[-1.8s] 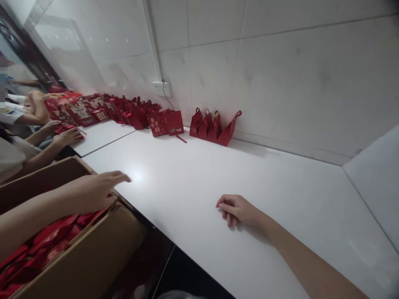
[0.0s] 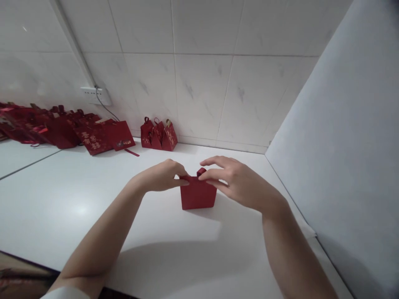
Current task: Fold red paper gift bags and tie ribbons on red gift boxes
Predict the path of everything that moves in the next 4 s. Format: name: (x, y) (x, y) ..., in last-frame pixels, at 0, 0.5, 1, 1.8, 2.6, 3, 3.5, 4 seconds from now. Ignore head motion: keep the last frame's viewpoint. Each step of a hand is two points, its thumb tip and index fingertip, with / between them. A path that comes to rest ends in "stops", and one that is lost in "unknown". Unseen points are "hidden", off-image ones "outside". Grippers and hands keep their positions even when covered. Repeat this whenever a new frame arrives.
left hand: (188, 183)/(190, 186) (192, 187)/(194, 189) (192, 186)/(195, 186) (193, 180)/(197, 180) (196, 177)/(200, 178) (197, 177)/(200, 179) stops
right hand: (210, 182)/(199, 184) (206, 177)/(201, 180) (203, 169)/(201, 169) (214, 169)/(209, 167) (204, 172)/(201, 176) (205, 173)/(203, 177) (208, 175)/(209, 180) (210, 175)/(209, 181)

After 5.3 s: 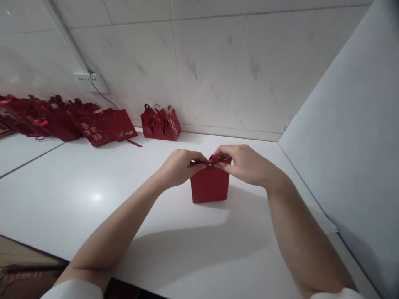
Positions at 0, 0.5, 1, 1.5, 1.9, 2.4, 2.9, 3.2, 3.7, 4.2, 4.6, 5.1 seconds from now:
red gift box with window and loop handle: (210, 183) (211, 184) (210, 184) (208, 188) (209, 191) stops
left hand: (204, 165)/(208, 166) (206, 167)/(210, 167) (205, 167)/(209, 167) (203, 170)/(207, 172) (206, 179)/(211, 173) (208, 178)/(208, 180) (207, 180)/(206, 179) (205, 175)/(205, 177) (208, 178)/(206, 176) (207, 177)/(206, 176) (210, 182)/(208, 178) (210, 175)/(210, 176)
right hand: (219, 163)/(214, 165) (222, 164)/(216, 168) (221, 164)/(220, 171) (221, 168)/(220, 175) (214, 169)/(211, 168) (216, 160)/(207, 156) (215, 168)/(210, 155) (215, 172)/(205, 160) (215, 171)/(205, 164) (215, 171)/(206, 166) (211, 164)/(208, 162) (212, 159)/(210, 157)

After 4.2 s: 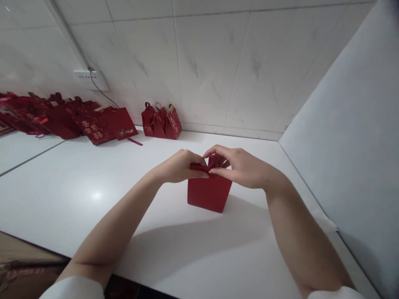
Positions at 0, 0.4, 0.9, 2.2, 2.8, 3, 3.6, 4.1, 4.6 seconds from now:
red gift box with window and loop handle: (209, 191) (210, 193) (210, 191) (212, 177) (208, 180) (207, 176) stops
left hand: (207, 176)/(206, 175) (210, 180)/(208, 177) (210, 174)/(210, 175) (206, 153)/(205, 137) (204, 176)/(213, 151) (195, 171)/(201, 164) (189, 166)/(190, 164) (187, 160)/(190, 156) (188, 163)/(192, 161)
right hand: (216, 170)/(206, 164) (211, 163)/(208, 161) (212, 157)/(210, 155) (218, 159)/(213, 153) (219, 161)/(218, 163) (222, 159)/(222, 152) (223, 162)/(221, 165) (227, 156)/(223, 160) (230, 158)/(225, 164)

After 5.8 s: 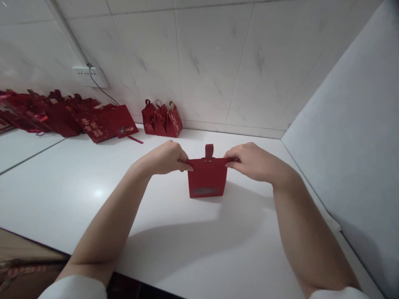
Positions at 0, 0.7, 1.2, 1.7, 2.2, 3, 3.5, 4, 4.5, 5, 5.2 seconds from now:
red gift box with window and loop handle: (208, 177) (203, 172) (215, 178) (205, 172) (196, 164) (200, 170) (205, 176) (196, 178) (198, 174) (203, 163) (203, 163)
left hand: (191, 168)/(187, 171) (193, 159)/(200, 160) (200, 197)/(203, 167) (189, 166)/(190, 162) (174, 158)/(179, 149) (162, 159)/(180, 153) unknown
right hand: (229, 164)/(228, 171) (213, 154)/(216, 147) (229, 171)/(227, 171) (224, 174)/(222, 176) (205, 195)/(204, 186) (209, 201)/(209, 208) (208, 214)/(208, 216) (198, 205)/(192, 214) (198, 207)/(199, 208) (216, 184)/(212, 185) (217, 183)/(212, 185)

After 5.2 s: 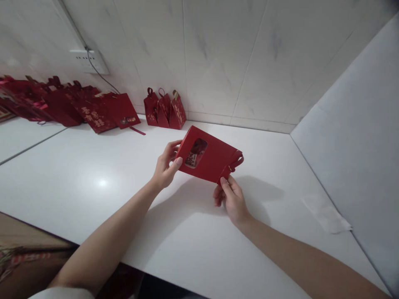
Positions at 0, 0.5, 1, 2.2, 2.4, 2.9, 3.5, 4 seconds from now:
red gift box with window and loop handle: (208, 155) (209, 155) (213, 148) (213, 155) (209, 169) (203, 175) (203, 172) (203, 172)
left hand: (181, 159)/(184, 143) (187, 171)/(184, 139) (195, 167)/(196, 157) (195, 165)/(201, 160) (195, 166)/(197, 154) (183, 160)/(185, 152) (181, 158)/(180, 150) (182, 163)/(180, 154)
right hand: (222, 177)/(216, 179) (226, 176)/(222, 178) (223, 177)/(227, 160) (223, 180)/(225, 162) (220, 176)/(222, 166) (214, 184)/(215, 170) (215, 182)/(215, 169) (213, 181)/(215, 173)

